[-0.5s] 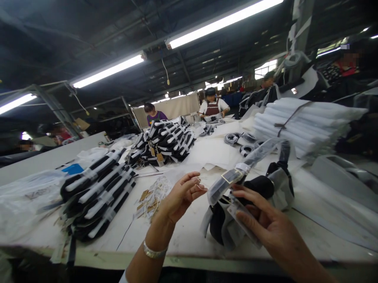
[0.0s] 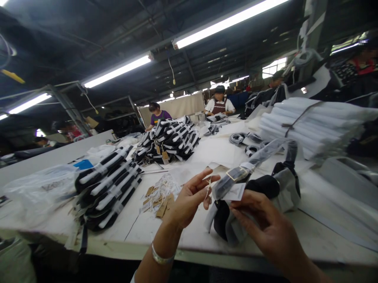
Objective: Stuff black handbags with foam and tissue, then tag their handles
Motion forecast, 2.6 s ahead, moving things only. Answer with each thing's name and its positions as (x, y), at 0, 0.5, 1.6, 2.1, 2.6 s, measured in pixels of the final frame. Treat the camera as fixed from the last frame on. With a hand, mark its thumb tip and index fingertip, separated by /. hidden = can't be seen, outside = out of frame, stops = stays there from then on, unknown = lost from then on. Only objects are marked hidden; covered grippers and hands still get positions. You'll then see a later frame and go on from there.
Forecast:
brown and white hang tag with string: (236, 193) (229, 202) (222, 195) (217, 197) (193, 212)
left hand: (211, 188)/(211, 171) (223, 205)/(216, 178) (223, 197)/(210, 162) (222, 194)/(206, 173) (192, 212)/(185, 209)
right hand: (237, 212)/(237, 196) (239, 200)/(232, 201) (226, 189)/(215, 171) (234, 186)/(227, 176) (233, 184)/(218, 180)

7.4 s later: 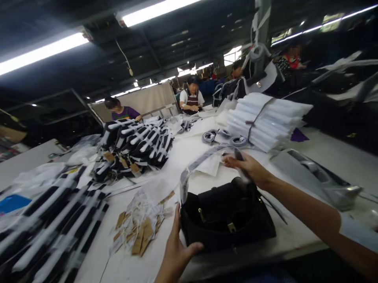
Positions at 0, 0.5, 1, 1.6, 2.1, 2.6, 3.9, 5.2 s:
black handbag with gold clasp: (226, 216) (226, 210) (223, 217) (227, 220) (233, 222) hidden (224, 220) (223, 219)
thin white tissue sheet: (158, 185) (158, 185) (158, 185) (158, 185) (162, 185) (164, 182) (217, 221) (222, 216)
left hand: (199, 241)/(177, 206) (190, 210)/(180, 197) (220, 245)/(213, 209) (234, 263)/(237, 235) (237, 260)/(237, 233) unknown
right hand: (228, 158)/(226, 155) (250, 199)/(246, 185) (254, 235)/(234, 204) (253, 259)/(230, 224) (192, 175)/(185, 173) (178, 168)/(171, 169) (255, 231)/(223, 221) (258, 232)/(228, 221)

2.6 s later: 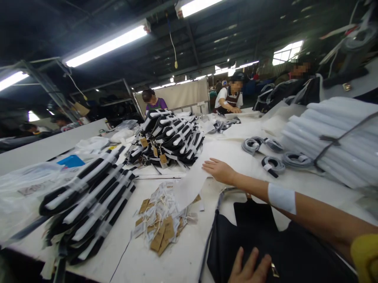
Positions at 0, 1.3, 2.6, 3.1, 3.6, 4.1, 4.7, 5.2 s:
black handbag with gold clasp: hidden (268, 259) (270, 259) (270, 259) (270, 259) (270, 259) (265, 238) (265, 236)
thin white tissue sheet: (192, 182) (261, 258) (269, 255) (265, 253) (269, 256) (270, 260) (265, 243) (266, 244)
right hand: (212, 172)/(202, 170) outside/(275, 267) outside/(280, 268) outside/(280, 275) outside/(282, 263) outside/(274, 251) (285, 235)/(275, 226) (284, 228)/(272, 224)

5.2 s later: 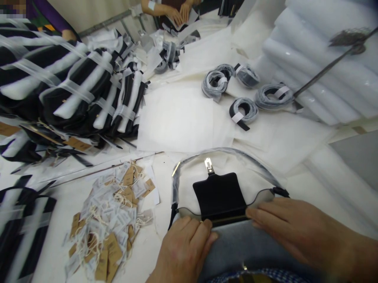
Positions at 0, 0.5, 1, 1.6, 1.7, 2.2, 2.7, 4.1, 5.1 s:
black handbag with gold clasp: (233, 240) (233, 235) (234, 233) (233, 237) (233, 239) (246, 259) (249, 261) (246, 269) (247, 256)
thin white tissue sheet: (233, 245) (233, 237) (233, 235) (234, 236) (235, 241) (255, 274) outside (254, 280) (254, 280)
left hand: (213, 232)/(213, 226) (211, 217)/(211, 207) (210, 218)/(211, 205) (216, 230)/(220, 220) (224, 243)/(222, 221) outside/(236, 241) outside/(236, 244) outside outside
right hand: (256, 218)/(241, 211) (247, 205)/(247, 203) (249, 202)/(244, 203) (259, 222)/(244, 207) (256, 241)/(243, 206) (256, 235)/(244, 204) (231, 211)/(216, 202) (241, 270)/(240, 264) (241, 264)/(238, 255)

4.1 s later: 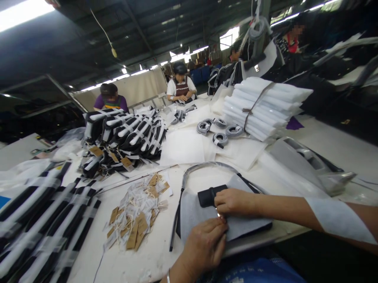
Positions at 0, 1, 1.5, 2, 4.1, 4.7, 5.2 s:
white foam sheet: (184, 147) (184, 147) (185, 144) (187, 143) (225, 211) (219, 214) (223, 214)
right hand: (219, 214)/(221, 216) (218, 208)/(218, 207) (192, 129)/(194, 128) (200, 135)/(190, 129) (245, 219)/(228, 220) (244, 220)/(226, 215) (279, 229)/(264, 220)

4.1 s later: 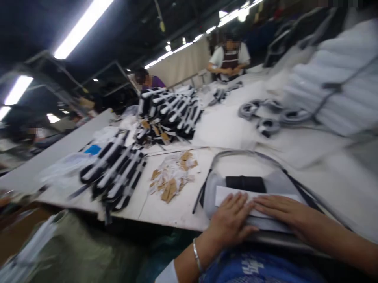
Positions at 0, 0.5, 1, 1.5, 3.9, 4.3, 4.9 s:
black handbag with gold clasp: (254, 201) (254, 202) (251, 200) (250, 202) (246, 200) (247, 201) (246, 203)
thin white tissue sheet: (254, 204) (254, 204) (254, 204) (254, 204) (254, 204) (247, 199) (244, 202)
white foam sheet: (255, 204) (252, 202) (257, 203) (256, 203) (247, 201) stops
white foam roll: hidden hidden hidden hidden outside (269, 262) (263, 248)
left hand: (261, 232)/(255, 202) (257, 226)/(257, 205) (254, 222)/(257, 206) (259, 225)/(267, 209) (234, 210)/(256, 204) (237, 214)/(256, 202) (244, 219)/(257, 205)
right hand: (281, 219)/(258, 212) (279, 220)/(256, 207) (335, 247)/(312, 229) (332, 248)/(311, 226) outside outside/(364, 274) (312, 252)/(291, 240)

